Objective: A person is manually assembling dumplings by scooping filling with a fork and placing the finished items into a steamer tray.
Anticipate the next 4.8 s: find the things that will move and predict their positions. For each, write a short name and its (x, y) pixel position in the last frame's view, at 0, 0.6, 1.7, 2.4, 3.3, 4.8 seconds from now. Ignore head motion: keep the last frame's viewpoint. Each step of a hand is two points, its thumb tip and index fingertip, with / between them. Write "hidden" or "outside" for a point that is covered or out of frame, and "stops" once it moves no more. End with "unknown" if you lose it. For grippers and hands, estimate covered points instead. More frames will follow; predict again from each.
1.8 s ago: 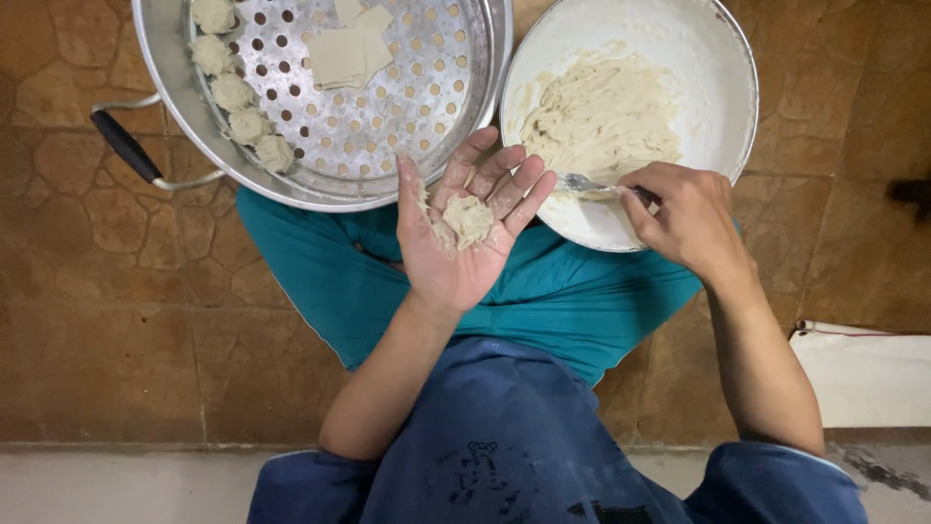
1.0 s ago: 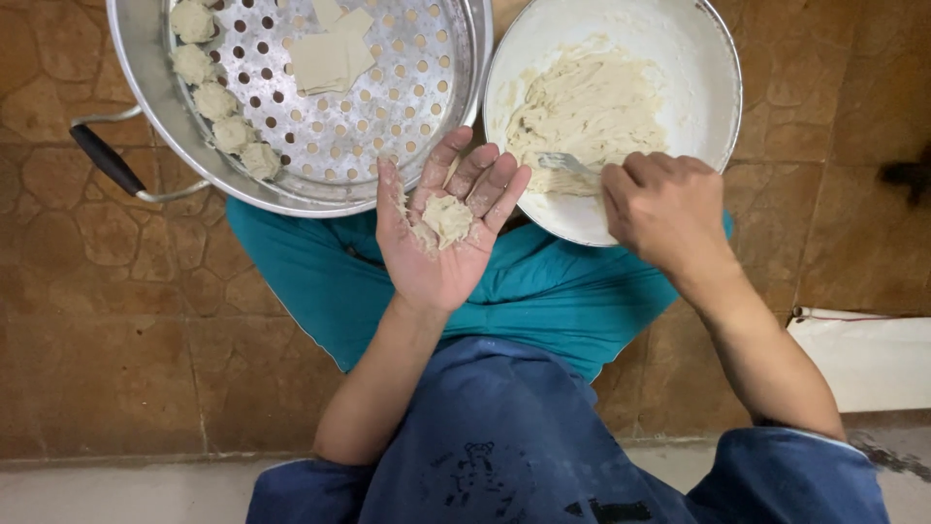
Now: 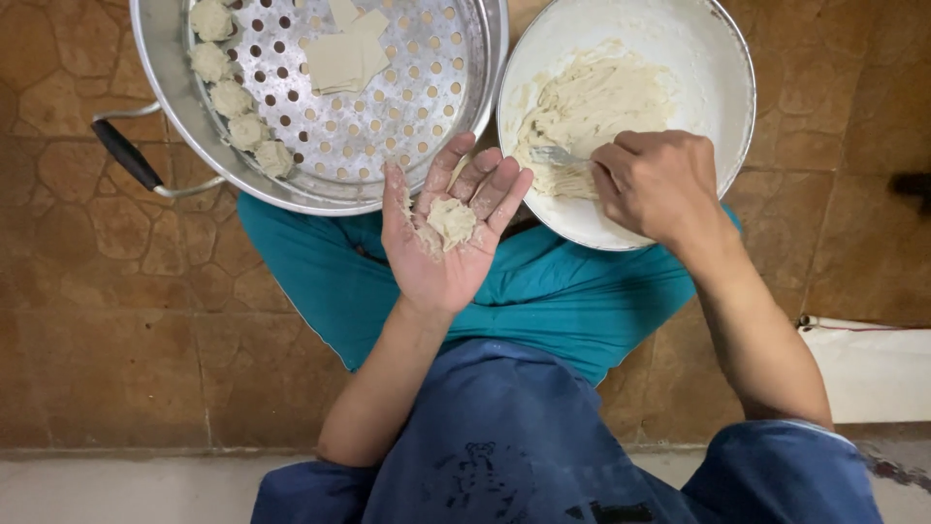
metal fork with black handle: (582, 162) (625, 166) (583, 236) (572, 248) (605, 276) (586, 275)
pale dumpling with filling: (451, 221) (449, 214) (490, 234) (478, 230) (481, 256) (472, 270)
left hand: (388, 165)/(466, 137) (394, 162)/(457, 130) (442, 168)/(531, 159) (415, 180)/(505, 154) (474, 210)/(486, 171) (439, 225)/(498, 201)
right hand: (603, 159)/(606, 157) (648, 166)/(645, 160) (662, 239)/(632, 233) (648, 277)/(612, 247) (672, 287)/(624, 267) (663, 280)/(609, 267)

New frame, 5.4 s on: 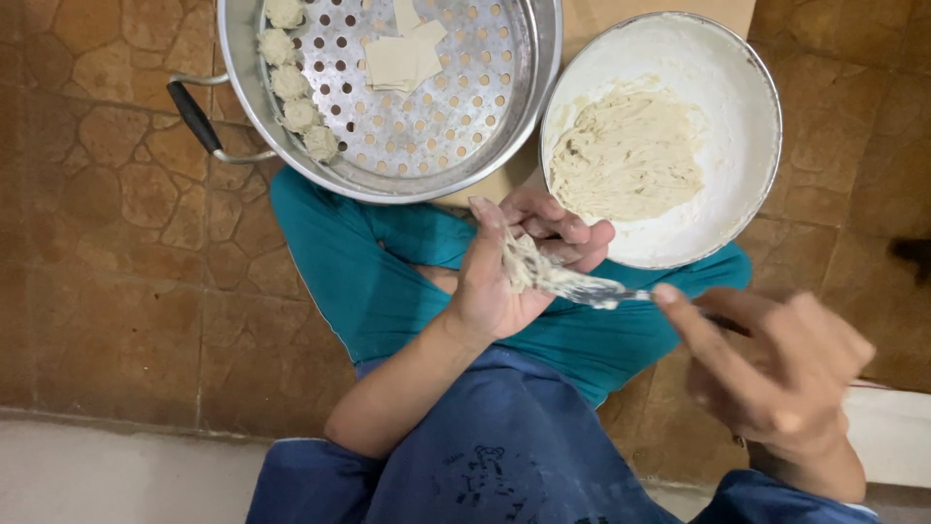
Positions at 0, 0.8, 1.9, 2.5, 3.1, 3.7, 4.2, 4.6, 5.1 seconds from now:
metal fork with black handle: (634, 295) (650, 297) (635, 293) (631, 295) (662, 312) (654, 288) (643, 297) (638, 289) (631, 292)
left hand: (478, 202)/(551, 213) (513, 190)/(544, 162) (490, 193)/(564, 184) (487, 188)/(549, 172) (483, 201)/(545, 179) (466, 203)/(574, 181) (491, 187)/(557, 180) (498, 197)/(563, 188) (486, 186)/(538, 162)
right hand: (708, 297)/(664, 291) (711, 314)/(678, 292) (701, 307)/(661, 288) (684, 313)/(655, 290) (728, 314)/(694, 308) (720, 289)/(679, 283) (692, 310)/(670, 295) (700, 288)/(668, 283) (682, 311)/(655, 290)

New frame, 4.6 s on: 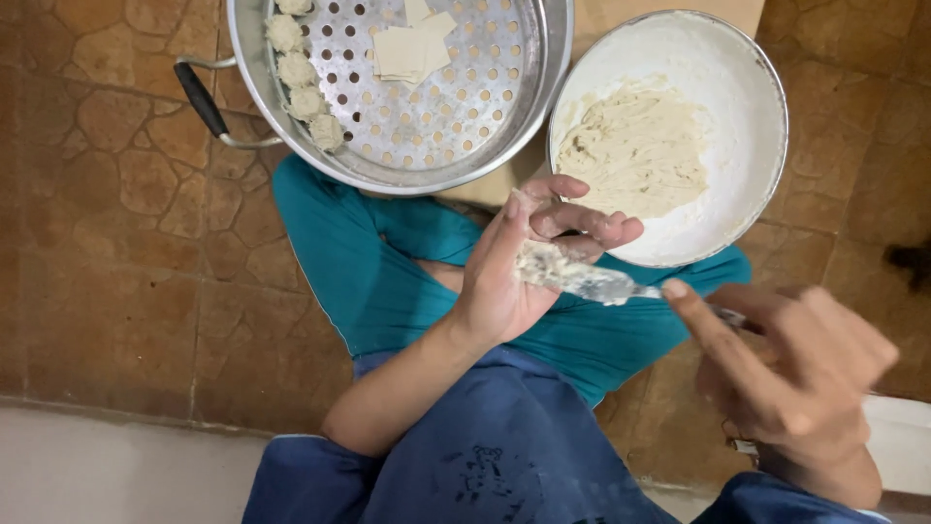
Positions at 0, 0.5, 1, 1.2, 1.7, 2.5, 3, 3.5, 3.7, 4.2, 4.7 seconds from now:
pale dumpling with filling: (537, 263) (520, 253) (518, 256) (526, 256) (520, 250) (526, 261) (529, 259) (525, 256) (525, 259) (521, 255) (523, 265)
left hand: (511, 196)/(577, 189) (500, 185)/(553, 162) (453, 185)/(573, 168) (514, 190)/(561, 179) (470, 192)/(548, 175) (468, 179)/(570, 155) (481, 192)/(567, 153) (472, 176)/(551, 153) (466, 179)/(578, 154) (488, 190)/(538, 169) (480, 203)/(549, 173)
right hand: (710, 293)/(679, 287) (690, 316)/(664, 294) (713, 306)/(662, 297) (723, 307)/(688, 302) (709, 315)/(674, 295) (713, 303)/(682, 301) (714, 303)/(672, 294) (705, 319)/(671, 296) (714, 300)/(669, 293) (708, 309)/(677, 305) (722, 315)/(688, 308)

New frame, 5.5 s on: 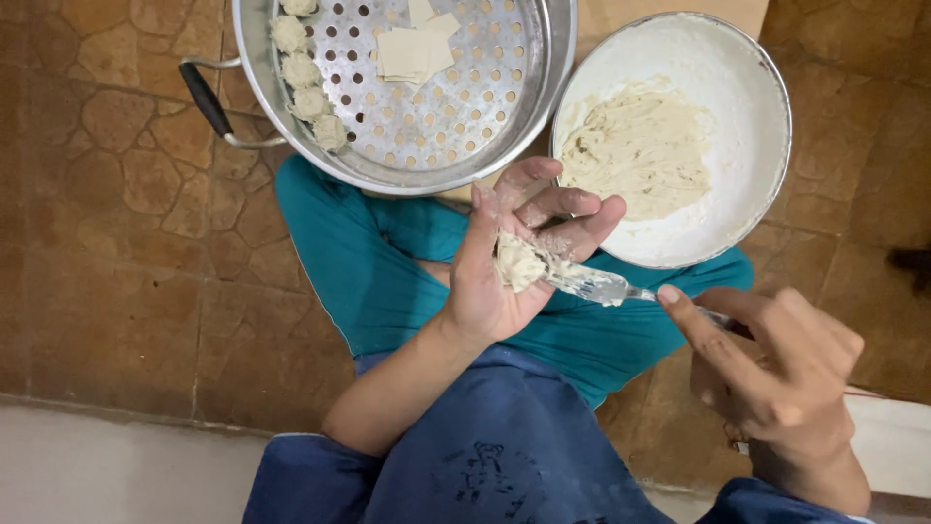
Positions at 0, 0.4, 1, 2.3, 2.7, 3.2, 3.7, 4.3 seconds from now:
metal fork with black handle: (643, 294) (656, 305) (650, 308) (665, 312) (658, 306) (674, 299) (629, 309) (624, 311)
left hand: (485, 194)/(551, 169) (494, 194)/(556, 172) (491, 196)/(542, 177) (467, 189)/(535, 171) (458, 192)/(546, 167) (519, 184)/(554, 157) (485, 189)/(538, 168) (463, 183)/(528, 164)
right hand: (711, 310)/(668, 295) (715, 319)/(686, 308) (716, 322)/(677, 309) (729, 325)/(695, 311) (715, 315)/(683, 307) (736, 308)/(706, 300) (686, 323)/(653, 307) (684, 318)/(646, 307)

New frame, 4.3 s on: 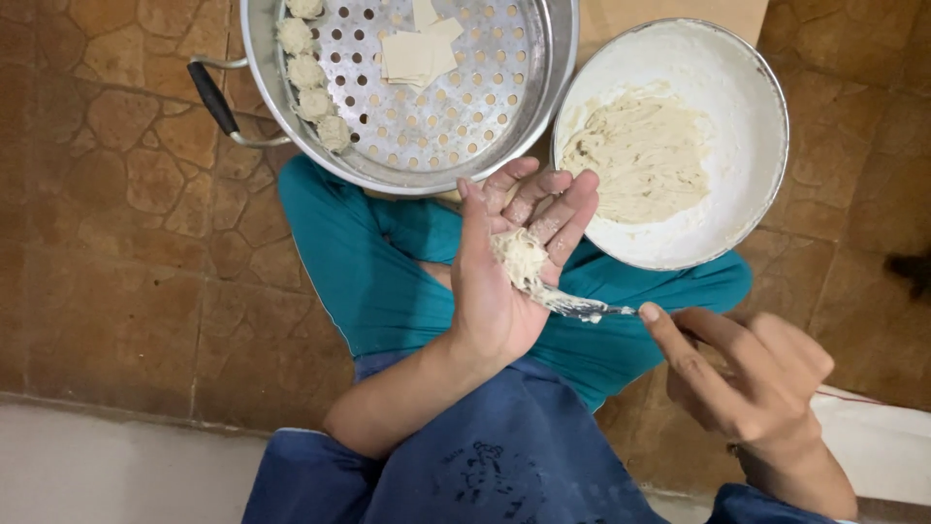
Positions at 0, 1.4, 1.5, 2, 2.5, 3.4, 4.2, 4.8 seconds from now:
metal fork with black handle: (624, 311) (650, 302) (652, 302) (665, 295) (639, 309) (645, 293) (665, 295) (659, 289)
left hand: (464, 183)/(528, 165) (471, 191)/(533, 178) (471, 194)/(534, 182) (468, 194)/(532, 179) (469, 196)/(546, 183) (461, 193)/(553, 195) (487, 194)/(551, 197) (503, 208)/(556, 153)
right hand: (684, 318)/(646, 308) (718, 302)/(674, 307) (720, 294)/(677, 311) (735, 299)/(688, 305) (699, 321)/(665, 309) (707, 298)/(676, 292) (736, 295)/(700, 292) (730, 299)/(688, 288)

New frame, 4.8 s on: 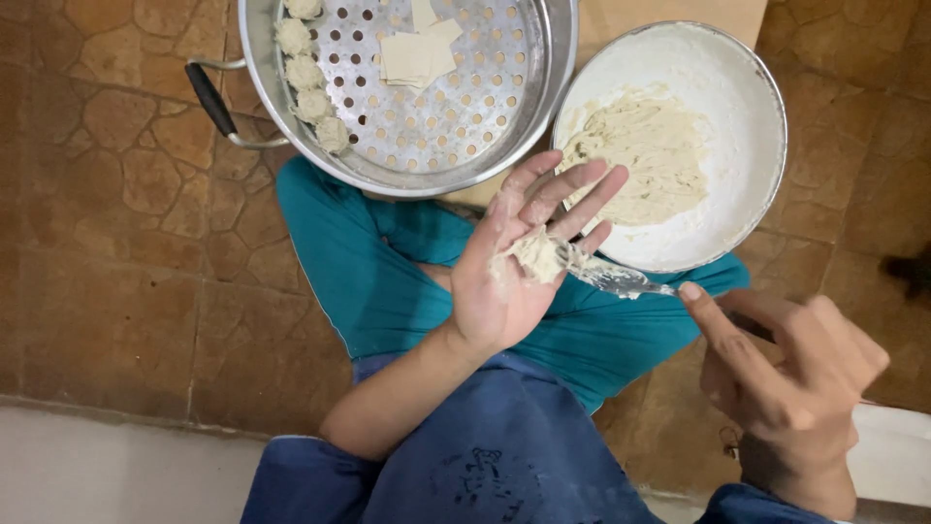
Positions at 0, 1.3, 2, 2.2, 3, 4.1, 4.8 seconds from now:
metal fork with black handle: (660, 290) (654, 292) (627, 304) (635, 308) (638, 304) (649, 282) (650, 296)
left hand: (505, 208)/(559, 154) (543, 196)/(581, 146) (482, 195)/(582, 184) (479, 195)/(566, 180) (457, 207)/(559, 177) (517, 203)/(583, 193) (482, 208)/(576, 199)
right hand: (731, 300)/(689, 289) (725, 290)/(682, 292) (698, 308)/(650, 301) (711, 316)/(662, 307) (706, 313)/(664, 300) (721, 285)/(674, 278) (713, 303)/(677, 294)

